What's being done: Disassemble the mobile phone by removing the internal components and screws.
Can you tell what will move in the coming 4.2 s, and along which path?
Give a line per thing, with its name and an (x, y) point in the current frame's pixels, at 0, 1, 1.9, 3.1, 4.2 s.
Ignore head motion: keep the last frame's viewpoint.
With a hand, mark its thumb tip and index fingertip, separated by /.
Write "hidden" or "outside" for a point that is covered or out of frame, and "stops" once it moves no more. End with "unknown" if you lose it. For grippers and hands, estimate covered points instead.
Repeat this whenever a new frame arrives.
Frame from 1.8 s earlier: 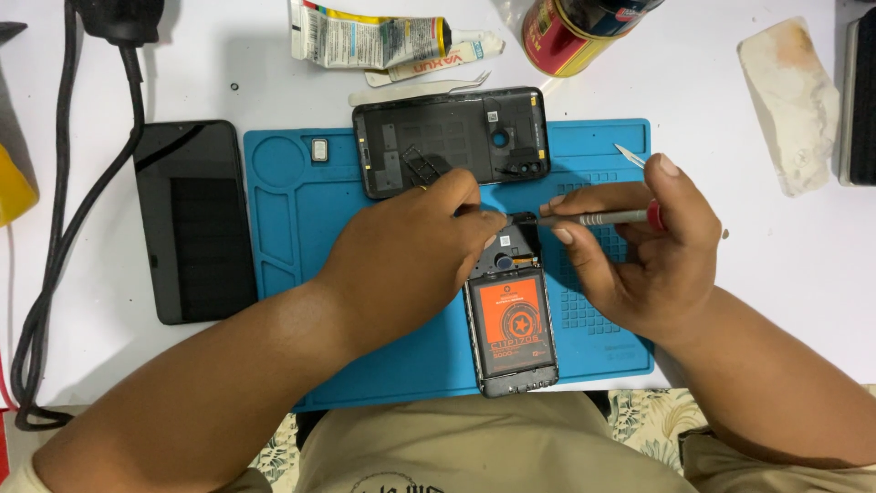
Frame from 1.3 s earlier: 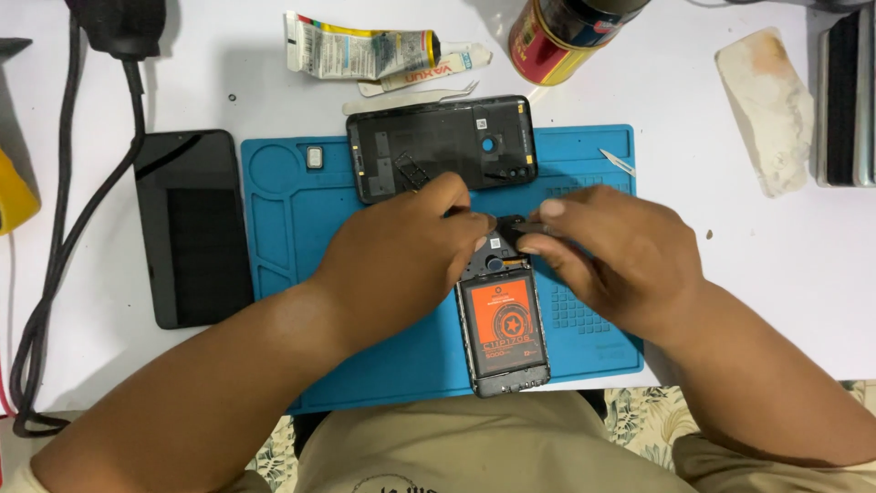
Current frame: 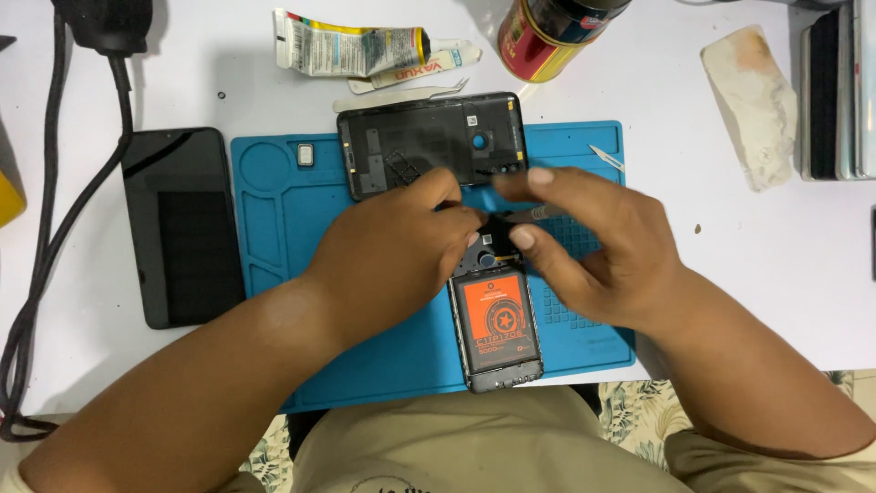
silver precision screwdriver with red cap: (538, 214) (533, 225) (530, 225) (550, 216) (572, 205)
left hand: (457, 234)/(465, 242) (466, 235)/(457, 243) (468, 239)/(455, 238) (471, 239)/(462, 234) (472, 235)/(474, 219)
right hand: (522, 230)/(536, 180) (511, 239)/(521, 198) (525, 236)/(522, 205) (530, 234)/(554, 189) (549, 208)/(548, 203)

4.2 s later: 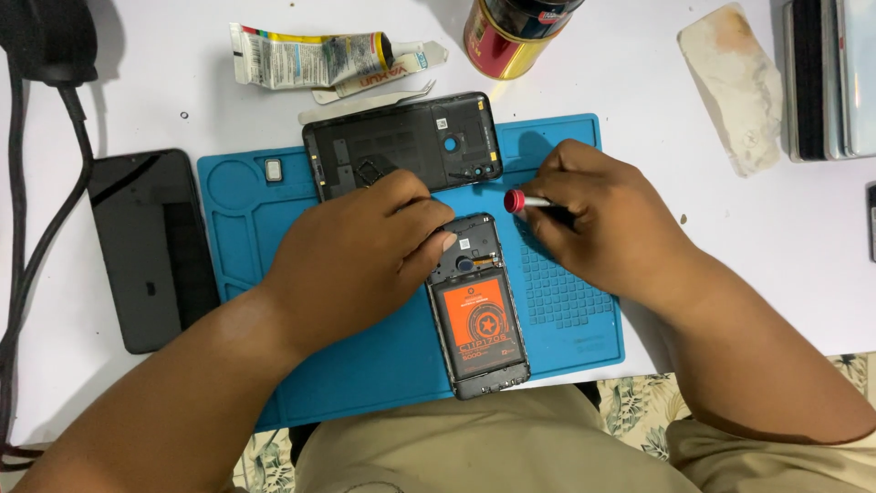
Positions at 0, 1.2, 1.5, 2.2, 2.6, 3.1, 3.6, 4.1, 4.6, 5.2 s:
silver precision screwdriver with red cap: (545, 204) (536, 203) (501, 245) (651, 171) (637, 200) (614, 248) (605, 263) (596, 265) stops
left hand: (443, 242)/(446, 225) (450, 232)/(463, 233) (485, 248)/(490, 271) (461, 220)/(465, 241) (465, 237)/(470, 243) (478, 269)/(473, 261) (456, 253)/(465, 259) (457, 252)/(463, 256) (463, 256)/(464, 253) (471, 260)/(470, 248)
right hand: (523, 209)/(521, 204) (533, 205)/(537, 197) (490, 243)/(496, 224) (710, 160)/(629, 144) (644, 209)/(641, 161) (603, 247)/(711, 209) (595, 260)/(702, 233) (592, 263)/(677, 250) (589, 265)/(673, 257) (590, 263)/(683, 249)

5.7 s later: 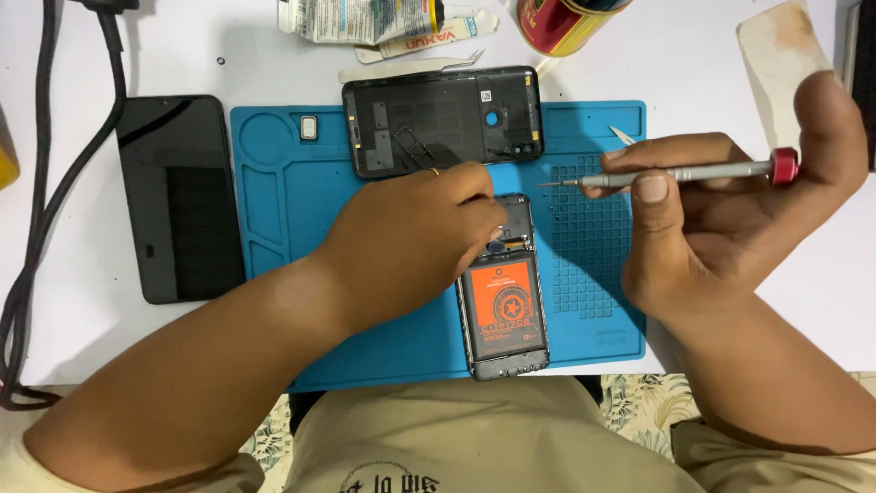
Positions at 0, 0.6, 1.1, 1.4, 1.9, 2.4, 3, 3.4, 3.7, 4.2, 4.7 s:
silver precision screwdriver with red cap: (671, 175) (679, 211) (669, 232) (663, 235) (657, 237) (656, 243) (642, 264) (641, 255) (644, 248) (566, 238) (522, 190)
left hand: (474, 225)/(468, 239) (506, 195)/(459, 239) (505, 199)/(521, 235) (507, 201)/(516, 242) (508, 200)/(517, 243) (507, 202)/(519, 248) (506, 205)/(513, 245) (501, 197)/(515, 236) (496, 192)/(513, 234) (505, 220)/(502, 236) (475, 172)/(481, 214)
right hand: (658, 166)/(818, 100) (675, 198)/(846, 133) (661, 227)/(845, 193) (652, 231)/(838, 199) (637, 228)/(798, 200) (645, 241)/(800, 221) (621, 264)/(762, 262) (588, 256)/(660, 226) (625, 329)/(635, 227) (526, 240)/(529, 216) (495, 178)/(495, 179)

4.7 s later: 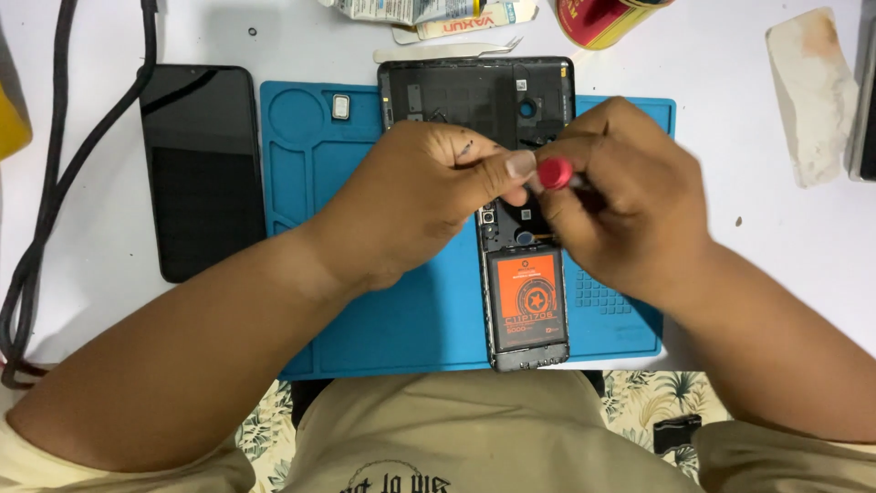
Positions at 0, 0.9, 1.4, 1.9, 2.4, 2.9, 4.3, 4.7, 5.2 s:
silver precision screwdriver with red cap: (572, 179) (538, 192) (552, 192) (556, 209) (541, 236) (597, 175) (572, 186) (547, 197) (545, 188)
left hand: (532, 158)/(527, 203) (474, 191)/(444, 223) (474, 193)/(455, 224) (477, 192)/(457, 226) (476, 192)/(456, 225) (476, 189)/(449, 228) (478, 192)/(453, 227) (470, 188)/(463, 222) (480, 193)/(457, 223)
right hand: (545, 166)/(545, 167) (519, 206)/(516, 200) (511, 207)/(497, 199) (549, 210)/(507, 199) (536, 215)/(507, 207) (565, 198)/(598, 123) (555, 204)/(598, 132) (537, 227)/(545, 188) (533, 210)/(544, 175)

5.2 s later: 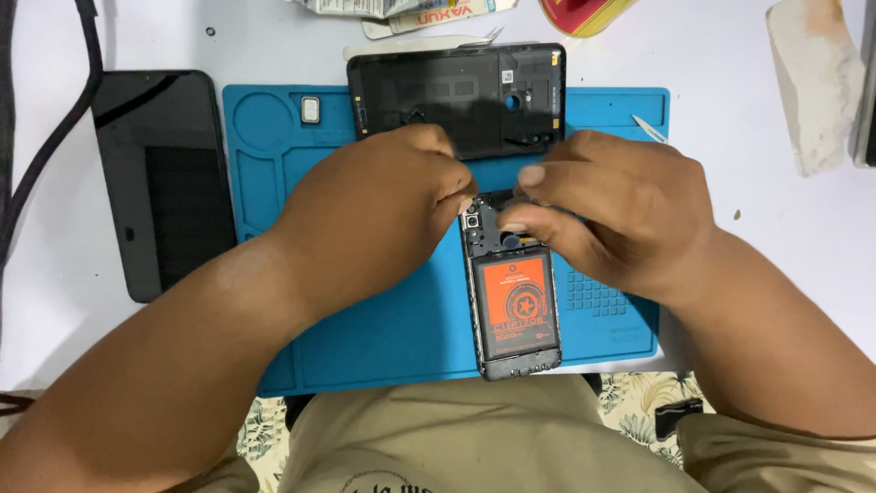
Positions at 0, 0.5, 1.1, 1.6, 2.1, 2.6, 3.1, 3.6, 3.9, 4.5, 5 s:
silver precision screwdriver with red cap: (527, 194) (521, 206) (684, 127) (569, 188) (570, 196) (591, 194) (767, 157) (746, 172) (737, 167) (731, 170) (720, 146)
left hand: (463, 197)/(440, 229) (462, 197)/(453, 223) (461, 193)/(462, 210) (468, 181)/(472, 188) (521, 215)/(526, 229) (524, 212)/(528, 224) (529, 216)/(528, 234) (540, 221)/(535, 238) (540, 221)/(526, 237) (536, 221)/(527, 239) (535, 216)/(535, 239)
right hand: (515, 218)/(526, 181) (528, 222)/(522, 195) (656, 140)/(652, 137) (573, 203)/(568, 193) (544, 204)/(541, 196) (538, 197)/(532, 199) (850, 170)/(758, 130) (664, 198)/outside (661, 193)/outside (624, 198)/(860, 117) (607, 196)/(836, 107)

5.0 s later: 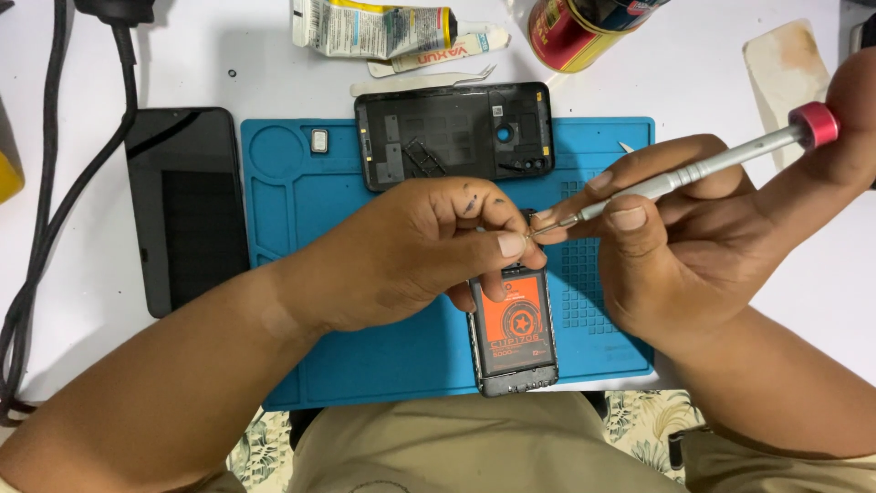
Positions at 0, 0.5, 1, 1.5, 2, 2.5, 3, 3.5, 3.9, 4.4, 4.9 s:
silver precision screwdriver with red cap: (684, 175) (654, 172) (533, 182) (526, 193) (504, 219) (505, 216) (507, 207) (495, 218) stops
left hand: (516, 240)/(519, 260) (477, 176)/(468, 216) (443, 217)/(424, 239) (444, 216)/(420, 246) (448, 217)/(425, 241) (443, 217)/(423, 245) (446, 219)/(423, 248) (449, 217)/(426, 240) stops
right hand: (587, 221)/(781, 141) (551, 210)/(729, 115) (501, 206)/(597, 109) (498, 216)/(583, 131) (482, 235)/(531, 184) (494, 230)/(522, 182) (505, 220)/(520, 171) (496, 236)/(500, 194) (495, 227)/(498, 183) (491, 233)/(499, 187) (481, 245)/(501, 193)

